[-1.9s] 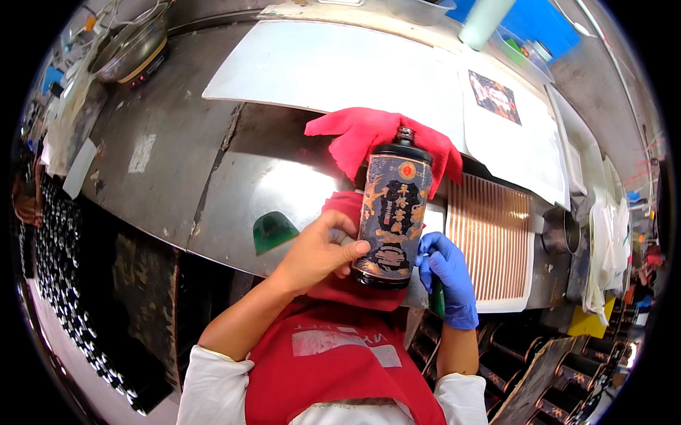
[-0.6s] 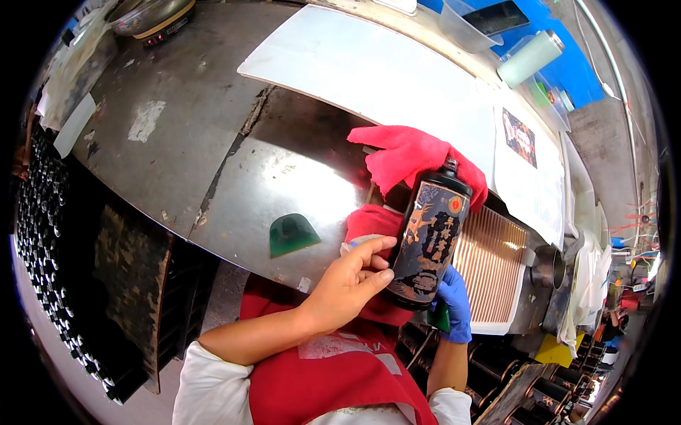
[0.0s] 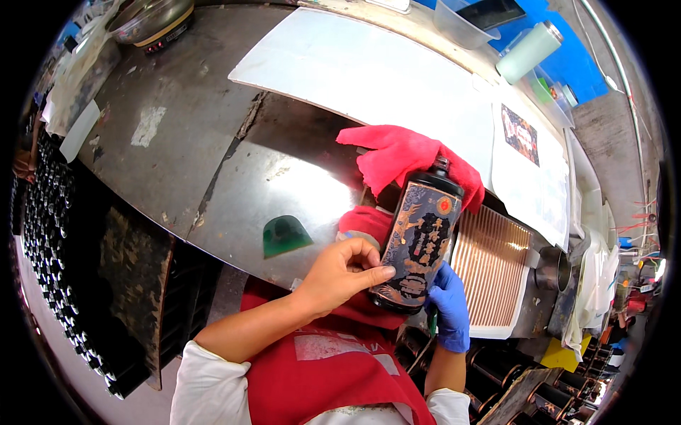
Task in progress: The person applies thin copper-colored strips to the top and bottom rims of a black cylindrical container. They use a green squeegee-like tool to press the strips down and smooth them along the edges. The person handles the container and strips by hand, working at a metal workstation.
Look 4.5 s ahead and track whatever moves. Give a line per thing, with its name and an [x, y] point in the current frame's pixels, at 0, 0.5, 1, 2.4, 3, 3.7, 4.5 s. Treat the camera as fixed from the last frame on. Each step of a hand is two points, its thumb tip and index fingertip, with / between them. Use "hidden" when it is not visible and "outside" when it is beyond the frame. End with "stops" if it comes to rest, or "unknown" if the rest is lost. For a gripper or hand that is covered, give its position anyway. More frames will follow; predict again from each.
black bottle with decorated label: [419, 239] [420, 240] [420, 241] [422, 237] [413, 239] [418, 240] [447, 237]
green squeegee with angular corners: [432, 322] [432, 319] [432, 321] [447, 263] [439, 259] [439, 295] [439, 288]
left hand: [387, 274]/[380, 264] [377, 267]/[371, 261] [385, 266]/[378, 254] [386, 168]/[406, 192] [388, 179]/[381, 195] [392, 206]/[401, 195] [423, 263]/[405, 183]
right hand: [421, 285]/[422, 268] [420, 284]/[420, 269] [422, 283]/[420, 268] [439, 202]/[422, 217] [440, 199]/[425, 217] [451, 236]/[425, 242] [469, 238]/[441, 237]

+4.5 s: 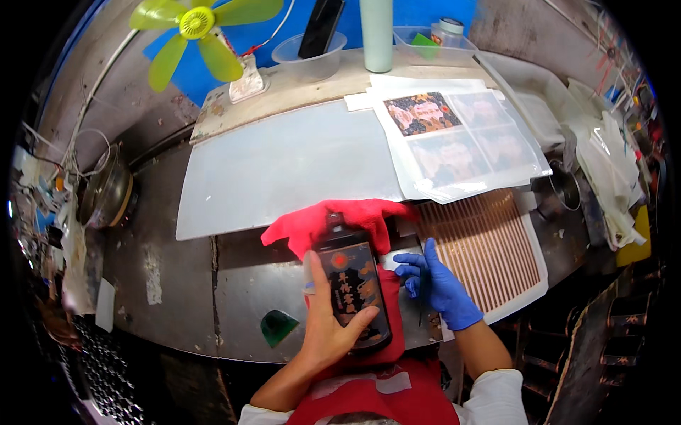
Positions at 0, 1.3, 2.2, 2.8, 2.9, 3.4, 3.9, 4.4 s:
black bottle with decorated label: [352, 287] [357, 287] [352, 292] [339, 298] [349, 290] stops
green squeegee with angular corners: [421, 305] [392, 262] [424, 275] [438, 276] [424, 279] [395, 326] [365, 368] [376, 281]
green squeegee with rounded top: [278, 327] [278, 327] [278, 327] [278, 327] [278, 327] [278, 327] [283, 332] [321, 287]
left hand: [367, 307]/[314, 255] [349, 264]/[352, 247] [362, 250]/[330, 207] [371, 364]/[319, 292] [361, 344]/[328, 298] [319, 342]/[288, 309] [295, 335]/[278, 323] [324, 268]/[313, 260]
right hand: [424, 246]/[398, 261] [388, 260]/[381, 236] [427, 269]/[421, 242] [438, 273]/[441, 248] [423, 280]/[428, 256] [347, 257]/[325, 249] [390, 375]/[364, 381] [374, 274]/[378, 245]

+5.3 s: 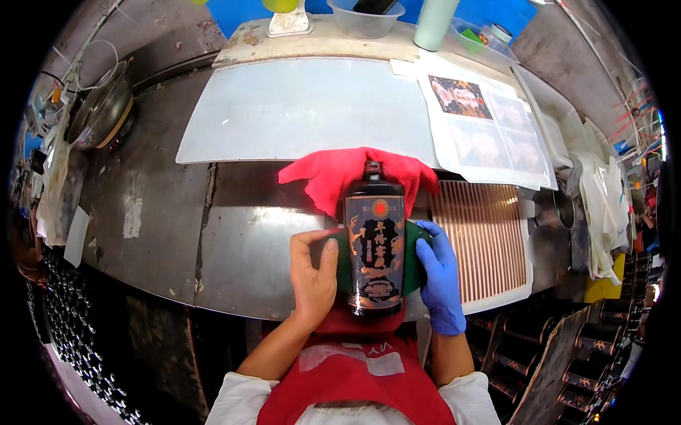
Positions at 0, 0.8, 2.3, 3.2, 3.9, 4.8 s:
black bottle with decorated label: [375, 242] [375, 242] [355, 238] [365, 243] [378, 242] [375, 239]
green squeegee with angular corners: [415, 255] [412, 260] [370, 327] [371, 304] [370, 308] [378, 313]
green squeegee with rounded top: [334, 258] [331, 268] [279, 261] stops
left hand: [333, 244]/[324, 235] [327, 258]/[320, 250] [322, 295]/[325, 281] [358, 313]/[321, 281] [361, 313]/[339, 262] [356, 307]/[369, 278]
right hand: [418, 243]/[417, 226] [418, 252]/[425, 234] [387, 338]/[384, 335] [384, 316]/[381, 304] [384, 331]/[367, 315] [390, 339]/[374, 329]

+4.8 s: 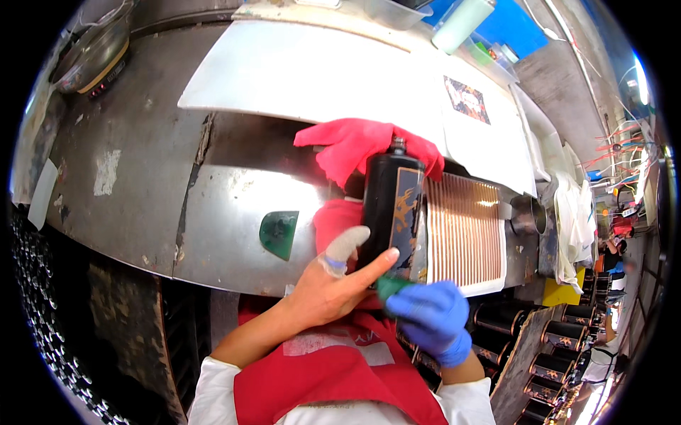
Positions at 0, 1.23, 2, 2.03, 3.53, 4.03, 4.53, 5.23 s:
black bottle with decorated label: [392, 216] [391, 218] [378, 219] [378, 220] [376, 204] stops
green squeegee with angular corners: [392, 289] [420, 151] [483, 296] [485, 294] [487, 296] [484, 299] [480, 301] [461, 306]
left hand: [364, 283]/[389, 252] [397, 241]/[369, 162] [360, 268]/[336, 207] [360, 269]/[336, 208] [468, 199]/[460, 192] [468, 189]/[462, 182] [459, 194]/[460, 186] [467, 202]/[462, 191]
right hand: [398, 316]/[393, 303] [423, 157]/[428, 138] [500, 277]/[503, 280] [500, 274]/[503, 279] [502, 282]/[502, 277] [499, 283]/[499, 279] [493, 284]/[493, 278] [476, 289]/[473, 291]

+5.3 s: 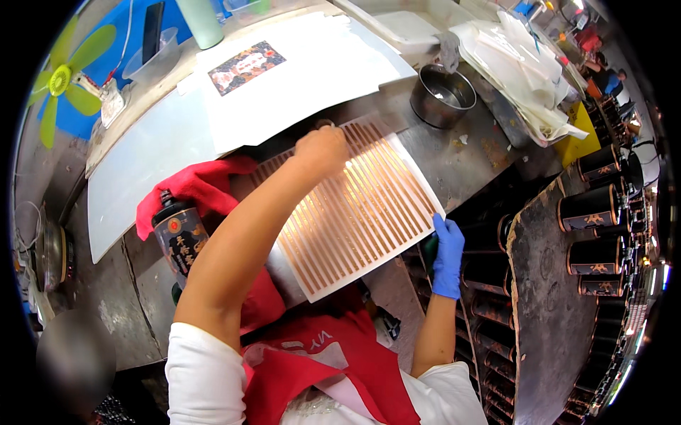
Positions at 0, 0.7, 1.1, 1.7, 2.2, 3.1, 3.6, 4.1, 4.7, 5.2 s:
black bottle with decorated label: [184, 248] [197, 260] [190, 256] stops
green squeegee with angular corners: [430, 248] [465, 254] [456, 263] [475, 306] [456, 311] [329, 200] [343, 193] [347, 189] [342, 186] [339, 189]
thin copper strip: [410, 176] [414, 189] [422, 197] [449, 220] [397, 264] [207, 197] [217, 196] stops
left hand: [345, 154]/[333, 148] [178, 254]/[182, 219] [362, 201]/[377, 183] [371, 166]/[380, 140] [419, 176]/[408, 222] [159, 229]/[160, 227] [168, 229]/[167, 227] [167, 226]/[165, 225] stops
right hand: [436, 220]/[434, 223] [460, 221]/[459, 219] [457, 230]/[456, 228] [485, 263]/[485, 257] [429, 266]/[430, 261] [305, 148]/[309, 150] [324, 141]/[323, 145] [329, 139]/[327, 140] [324, 138]/[323, 143] [319, 146]/[319, 150]

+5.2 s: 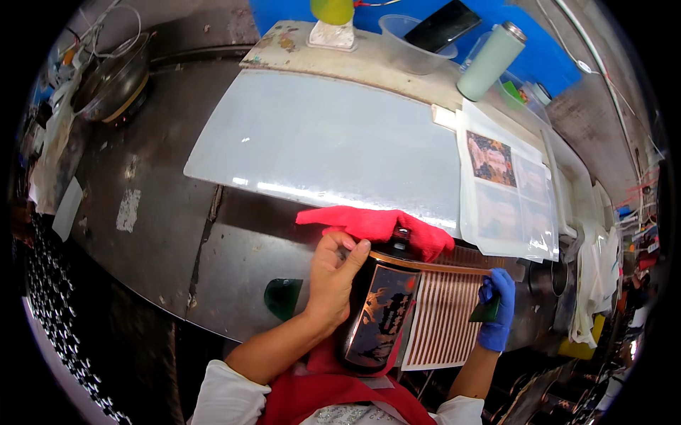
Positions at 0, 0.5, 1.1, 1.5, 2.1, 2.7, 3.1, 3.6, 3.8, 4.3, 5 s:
black bottle with decorated label: [382, 308] [367, 298] [359, 295] [368, 298] [364, 298] [376, 304] [376, 304] [376, 304] [376, 304] [376, 304] [380, 299]
green squeegee with angular corners: [485, 310] [473, 300] [453, 305] [430, 308] [418, 308] [440, 309] [436, 318] [432, 316] [431, 317] [429, 302] [452, 292]
thin copper strip: [430, 267] [416, 257] [407, 259] stops
left hand: [365, 245]/[352, 245] [370, 360]/[385, 329] [366, 366]/[379, 334] [372, 380]/[376, 334] [380, 380]/[387, 337] [359, 267]/[341, 216] [385, 245]/[362, 191] [393, 251]/[359, 189] [386, 252]/[362, 189] [389, 251]/[365, 187] [406, 358]/[381, 270]
right hand: [495, 273]/[492, 274] [473, 266]/[469, 269] [450, 265]/[444, 267] [426, 264]/[422, 265] [411, 262]/[411, 264] [447, 266]/[436, 273] [442, 276]/[431, 284] [437, 275]/[426, 283] [440, 273]/[426, 282] [437, 299]/[433, 273] [461, 287]/[474, 260]

